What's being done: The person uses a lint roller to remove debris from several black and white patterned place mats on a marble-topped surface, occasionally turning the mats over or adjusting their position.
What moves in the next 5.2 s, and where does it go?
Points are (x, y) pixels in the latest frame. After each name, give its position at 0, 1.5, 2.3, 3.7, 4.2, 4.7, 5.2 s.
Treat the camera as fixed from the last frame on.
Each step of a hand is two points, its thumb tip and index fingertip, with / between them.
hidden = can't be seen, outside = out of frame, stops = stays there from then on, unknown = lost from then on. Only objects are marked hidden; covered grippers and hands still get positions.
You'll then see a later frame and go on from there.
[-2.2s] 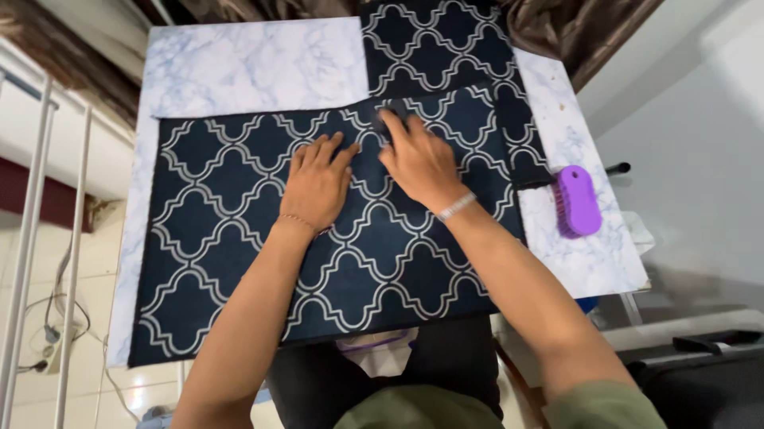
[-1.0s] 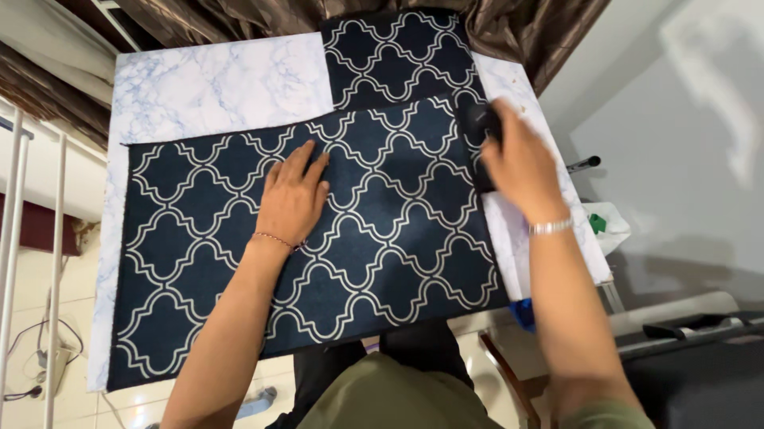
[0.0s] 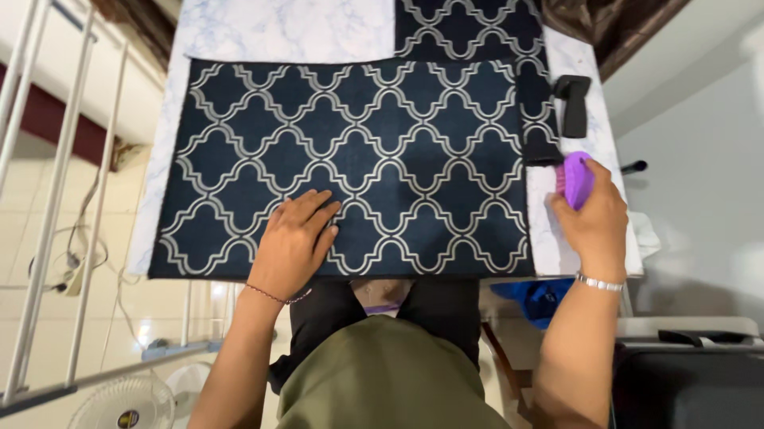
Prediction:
purple scrub brush: (577, 180) (200, 59) (317, 61) (212, 151) (173, 91) (162, 131) (224, 87)
left hand: (335, 229)/(336, 205) (258, 222)/(249, 200) (259, 213)/(247, 195) (193, 220)/(185, 206) stops
right hand: (558, 195)/(591, 161) (254, 89)/(215, 56) (353, 97)/(333, 55) (276, 171)/(239, 161) (226, 117)/(189, 86) (233, 161)/(181, 134) (273, 111)/(239, 77)

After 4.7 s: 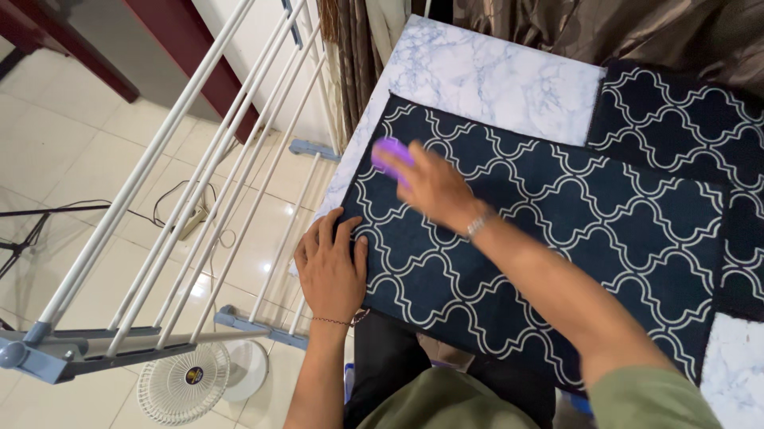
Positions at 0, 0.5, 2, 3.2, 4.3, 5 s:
purple scrub brush: (393, 158) (450, 129) (453, 280) (402, 108) (496, 165) (626, 299)
right hand: (401, 188)/(375, 151) (451, 150)/(437, 112) (473, 305)/(440, 287) (405, 127)/(389, 92) (492, 186)/(489, 147) (617, 330)/(636, 285)

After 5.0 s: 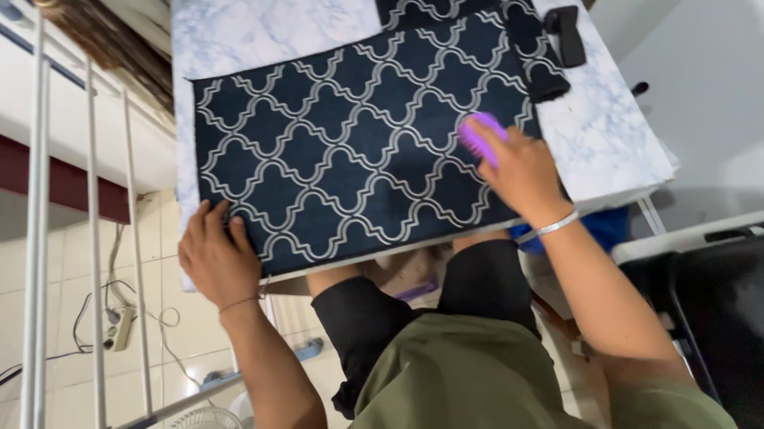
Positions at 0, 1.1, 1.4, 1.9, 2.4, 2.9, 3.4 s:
purple scrub brush: (483, 138) (423, 66) (477, 37) outside (553, 2) (611, 98) (577, 115)
left hand: (236, 220)/(224, 203) (387, 71)/(379, 45) (390, 84)/(379, 53) (396, 80)/(385, 50) (394, 80)/(385, 51) (392, 79)/(381, 50) (396, 79)/(392, 50)
right hand: (484, 166)/(469, 121) (426, 86)/(409, 44) (474, 60)/(467, 12) outside (543, 13)/outside (600, 105)/(627, 90) (558, 50)/(583, 23)

